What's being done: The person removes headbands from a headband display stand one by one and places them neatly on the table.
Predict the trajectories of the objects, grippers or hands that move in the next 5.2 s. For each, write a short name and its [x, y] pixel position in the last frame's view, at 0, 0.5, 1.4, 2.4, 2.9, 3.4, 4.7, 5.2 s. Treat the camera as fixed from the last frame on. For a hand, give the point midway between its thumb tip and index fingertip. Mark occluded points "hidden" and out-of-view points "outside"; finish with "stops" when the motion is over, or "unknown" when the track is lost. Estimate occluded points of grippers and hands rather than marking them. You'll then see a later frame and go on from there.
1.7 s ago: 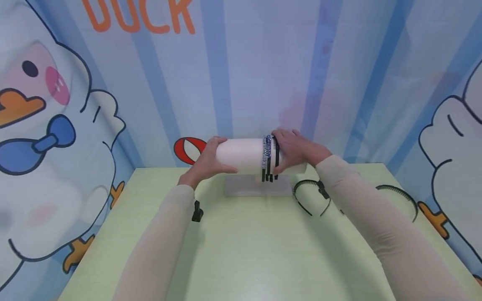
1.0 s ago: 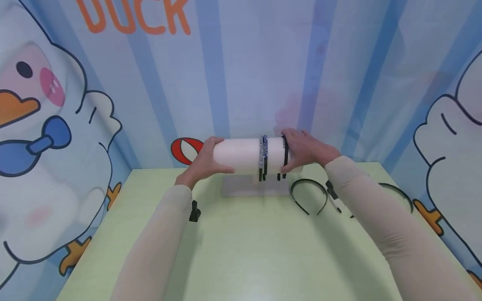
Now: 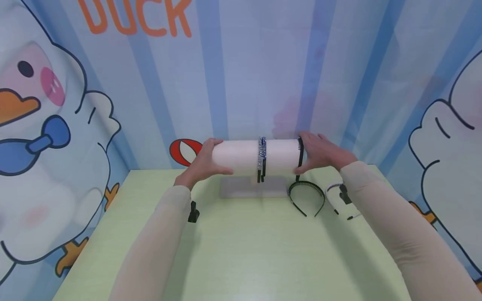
black toothed headband: [300, 157] [318, 161] [358, 177] [395, 228] [397, 242] [396, 242] [397, 246] [407, 242]
right hand: [291, 152] [308, 157] [344, 167] [379, 209] [384, 228] [381, 229] [380, 230] [351, 192]

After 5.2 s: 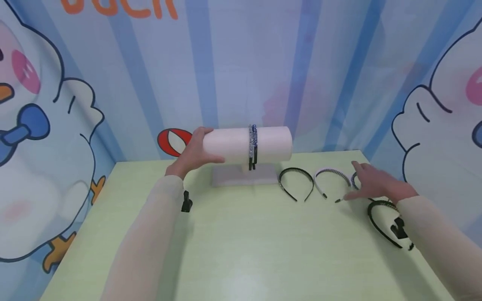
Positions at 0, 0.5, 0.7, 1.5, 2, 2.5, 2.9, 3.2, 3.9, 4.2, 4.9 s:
blue beaded headband: [255, 146] [255, 146] [255, 146] [255, 146] [255, 146] [254, 145] [254, 143] [254, 144] [262, 144] [268, 144] [280, 144]
right hand: [339, 177] [303, 149] [292, 143] [261, 138] [255, 133] [251, 132] [248, 135] [249, 140] [255, 142] [261, 143] [271, 142]

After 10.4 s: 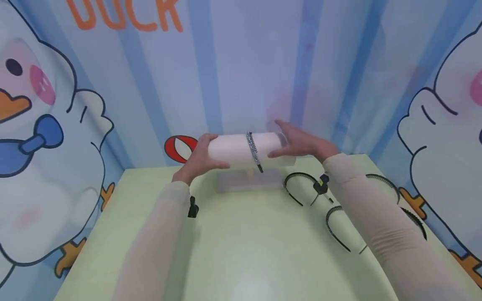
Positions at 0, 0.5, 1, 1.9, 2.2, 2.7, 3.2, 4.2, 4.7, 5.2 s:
silver beaded headband: [254, 151] [254, 151] [254, 149] [256, 151] [263, 150] [274, 150] [280, 149] [306, 150] [310, 155] [311, 166]

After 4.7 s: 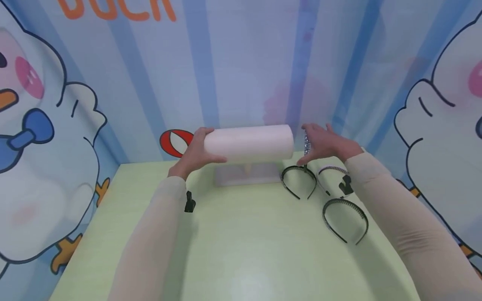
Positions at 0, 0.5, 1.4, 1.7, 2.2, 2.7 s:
silver beaded headband: [307, 149] [308, 160] [307, 192] [305, 204] [299, 214] [298, 218]
right hand: [295, 145] [296, 155] [289, 185] [284, 190] [279, 201] [280, 204]

